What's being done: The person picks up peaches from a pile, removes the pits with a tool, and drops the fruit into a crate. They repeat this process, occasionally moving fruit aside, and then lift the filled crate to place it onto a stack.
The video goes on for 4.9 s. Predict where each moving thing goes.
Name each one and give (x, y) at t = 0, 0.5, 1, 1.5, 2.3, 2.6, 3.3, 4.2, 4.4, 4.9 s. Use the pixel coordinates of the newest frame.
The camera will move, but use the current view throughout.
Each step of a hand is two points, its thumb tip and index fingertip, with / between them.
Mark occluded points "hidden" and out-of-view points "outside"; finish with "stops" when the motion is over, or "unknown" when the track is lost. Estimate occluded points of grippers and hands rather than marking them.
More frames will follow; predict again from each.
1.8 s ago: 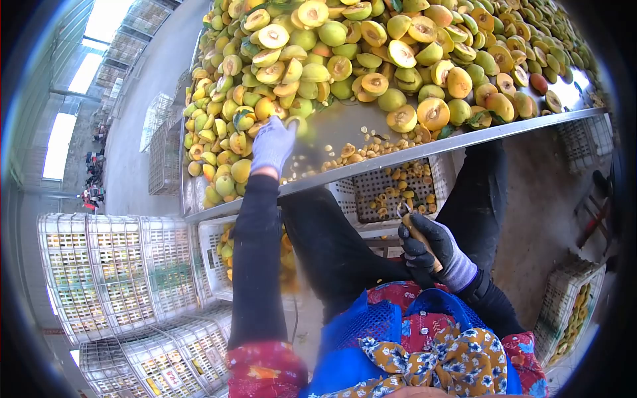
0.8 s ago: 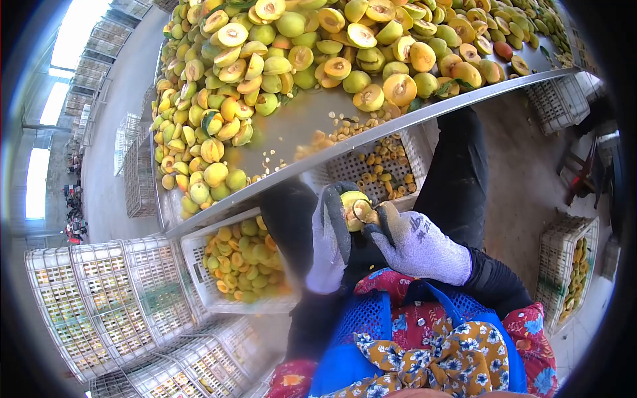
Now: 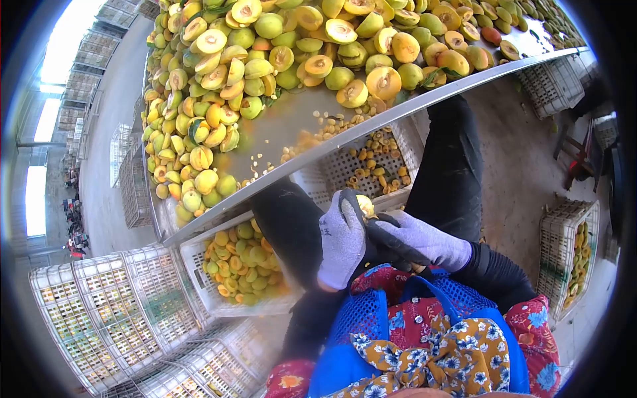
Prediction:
wooden-handled pitting tool: (383, 229) (410, 262) (416, 236) (376, 205) (411, 197) (391, 163) (371, 194) (396, 215) (395, 202) (394, 211)
green-yellow peach half: (363, 206) (392, 237) (392, 209) (315, 193) hidden hidden hidden hidden hidden hidden
yellow peach half: (351, 95) (351, 95) (351, 95) (351, 95) (366, 94) (338, 126) (344, 163) (369, 179) (374, 175) (375, 177)
left hand: (347, 201)/(352, 194) (382, 230)/(392, 217) (389, 212)/(392, 190) (289, 184)/(301, 180) (360, 101)/(338, 89) (330, 118)/(335, 108) (326, 159)/(335, 150) (361, 172)/(363, 165) (358, 164)/(370, 157) (358, 161)/(371, 167)
right hand: (372, 226)/(375, 245) (402, 239)/(402, 268) (404, 221)/(411, 254) (365, 182)/(364, 210) (399, 172)/(385, 178) (389, 171)/(394, 169) (360, 189)/(361, 206) (380, 189)/(379, 215) (382, 183)/(389, 203) (380, 189)/(379, 218)

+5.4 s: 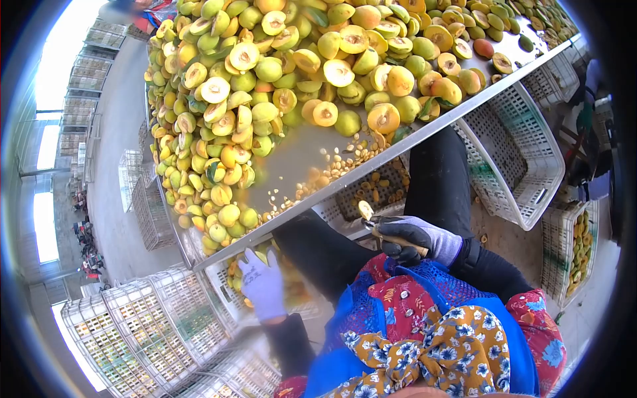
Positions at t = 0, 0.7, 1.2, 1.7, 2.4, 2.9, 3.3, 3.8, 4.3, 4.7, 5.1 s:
wooden-handled pitting tool: (392, 238) (379, 196) (359, 222) (371, 236) (387, 248) (372, 255) (345, 248) (349, 236) (360, 235) stops
yellow peach half: (324, 113) (335, 165) (345, 212) (358, 208) (359, 224) (359, 234) (332, 217) (291, 247) hidden hidden hidden
left hand: (272, 245)/(253, 242) (330, 155)/(331, 152) (319, 194)/(346, 198) (342, 199)/(346, 194) (364, 229)/(367, 227) (356, 228)/(358, 218) (305, 209)/(334, 204) (273, 247)/(285, 238) (284, 260)/(269, 251) (250, 279)/(240, 276) (250, 270)/(235, 268)
right hand: (385, 224)/(377, 237) (377, 207)/(381, 202) (357, 234)/(367, 219) (360, 227)/(367, 244) (381, 232)/(376, 249) (366, 238)/(363, 258) (339, 236)/(343, 254) (338, 226)/(340, 228) (349, 223)/(351, 228) stops

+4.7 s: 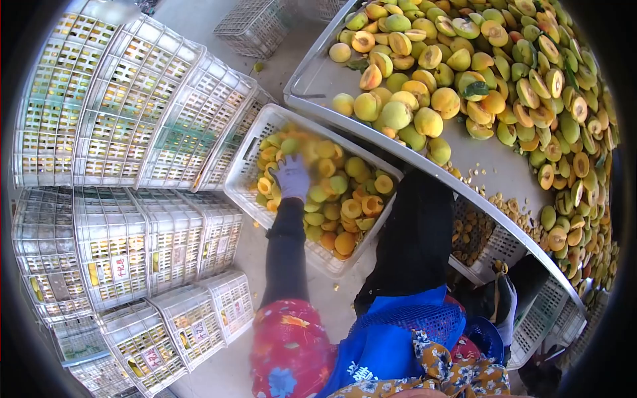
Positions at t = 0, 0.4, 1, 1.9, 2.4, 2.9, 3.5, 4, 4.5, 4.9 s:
wooden-handled pitting tool: (497, 289) (493, 284) (488, 286) (488, 283) (516, 277) (603, 204) (576, 203) (545, 268) (526, 285) (535, 302)
orange-yellow peach half: hidden hidden hidden hidden hidden hidden (552, 171) (541, 249) (538, 270) (536, 276)
left hand: (306, 171)/(298, 156) (322, 166)/(308, 146) (282, 170)/(275, 159) (347, 249)/(344, 235) (478, 208)/(484, 187) (561, 103)/(557, 74) (556, 177)/(555, 159) (547, 227)/(544, 226) (543, 261)/(539, 255) (539, 268)/(537, 264)
right hand: (504, 274)/(496, 274) (494, 268)/(486, 267) (490, 267)/(485, 266) (490, 267)/(487, 263) (510, 280)/(517, 268) (601, 209)/(610, 198) (573, 209)/(581, 196) (540, 281)/(545, 276) (522, 296)/(521, 291) (538, 303)/(522, 312)

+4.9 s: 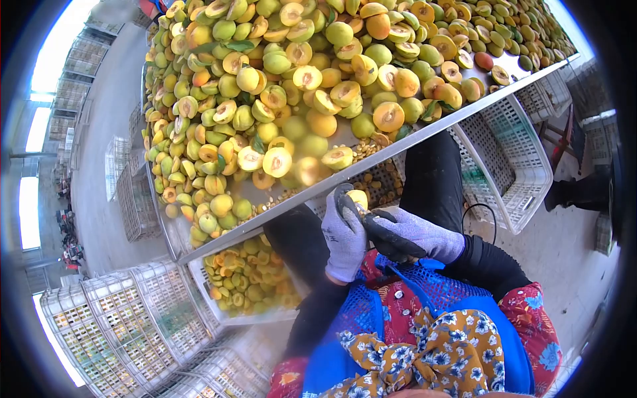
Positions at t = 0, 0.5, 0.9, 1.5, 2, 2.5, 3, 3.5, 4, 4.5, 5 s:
wooden-handled pitting tool: (373, 223) (388, 226) (393, 225) (390, 232) (400, 227) (382, 224) (355, 228) (373, 187) (380, 198) (355, 216) (366, 215)
orange-yellow peach half: (357, 201) (369, 208) (375, 204) (379, 209) (386, 206) (373, 217) (313, 247) hidden hidden hidden hidden
orange-yellow peach half: (308, 171) (308, 171) (308, 171) (308, 171) (308, 171) (308, 171) (308, 171) (308, 171) (307, 166) (340, 211) (351, 210)
left hand: (342, 199)/(349, 190) (356, 196)/(366, 193) (366, 195)/(374, 194) (360, 190)/(377, 203) (374, 187)/(388, 199) (383, 222)/(380, 206) (315, 243)/(312, 232) (283, 257)/(267, 249) (308, 168)/(288, 155) (316, 198)/(339, 194) (338, 203)/(342, 197)
right hand: (367, 226)/(373, 242) (380, 210)/(382, 237) (385, 209)/(387, 232) (378, 220)/(380, 240) (392, 212)/(391, 235) (384, 240)/(392, 223) (355, 242)/(357, 220) (370, 204)/(378, 183) (376, 210)/(381, 200) (361, 233)/(366, 215) (367, 229)/(378, 216)

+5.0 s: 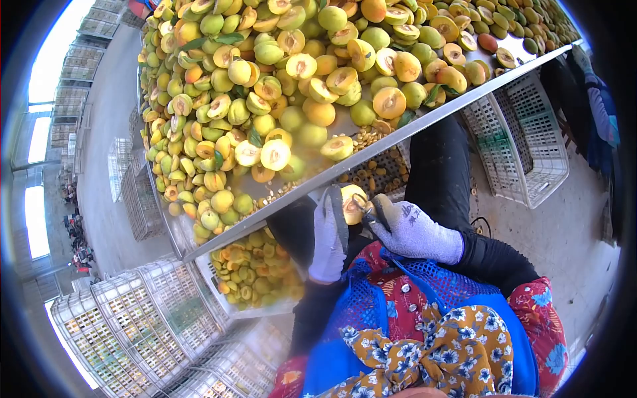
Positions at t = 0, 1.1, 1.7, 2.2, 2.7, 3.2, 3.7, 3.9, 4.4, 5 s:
wooden-handled pitting tool: (368, 209) (390, 210) (380, 221) (386, 224) (403, 219) (397, 215) (375, 199) (379, 201) (375, 206) (392, 230)
orange-yellow peach half: (352, 204) (363, 206) (364, 212) (371, 209) (337, 206) hidden hidden hidden hidden hidden
pale yellow peach half: (275, 154) (275, 154) (275, 154) (275, 154) (275, 154) (280, 149) (324, 190) (337, 192) (347, 199) (360, 200)
left hand: (338, 198)/(343, 191) (338, 196)/(355, 185) (342, 201)/(360, 193) (355, 198)/(367, 196) (315, 199)/(324, 195) (283, 152)/(262, 144) (297, 180)/(313, 169) (343, 189)/(335, 178) (319, 189)/(345, 177) (347, 199)/(352, 184)
right hand: (369, 224)/(381, 210) (390, 225)/(400, 212) (378, 238)/(390, 221) (382, 224)/(384, 236) (396, 203)/(390, 226) (389, 197)/(377, 194) (375, 208)/(369, 183) (376, 217)/(377, 180) (377, 219)/(382, 204) (376, 213)/(379, 235)

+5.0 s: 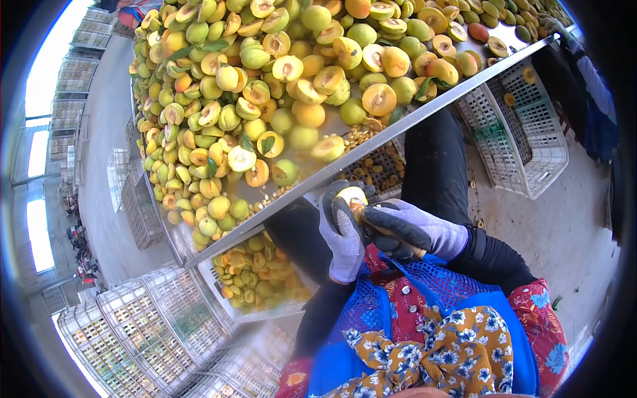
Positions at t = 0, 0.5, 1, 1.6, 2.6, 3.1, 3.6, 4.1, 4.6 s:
wooden-handled pitting tool: (384, 230) (390, 225) (395, 216) (355, 208) (371, 217) (388, 228) (382, 229) (383, 205) (354, 203)
pale yellow peach half: (351, 200) (371, 203) hidden hidden hidden hidden hidden hidden hidden
orange peach half: (257, 173) (257, 173) (257, 173) (289, 191) (352, 201) (365, 197) (354, 199) hidden hidden
pale green-yellow peach half: (242, 159) (242, 159) (242, 159) (242, 159) (242, 159) (242, 159) (242, 159) (242, 159) (257, 190)
left hand: (338, 200)/(342, 185) (357, 197)/(368, 188) (255, 226)/(236, 226) (275, 185)/(275, 172) (341, 199)/(345, 187) (340, 196)/(362, 183) (334, 200)/(347, 187) (239, 210)/(219, 212) (265, 188)/(263, 176)
right hand: (367, 213)/(371, 235) (382, 207)/(381, 233) (386, 197)/(378, 210) (359, 222)/(361, 209) (367, 225)/(368, 233) (377, 205)/(379, 233) (370, 208)/(368, 236) (377, 187)/(367, 199) (357, 223)/(356, 207)

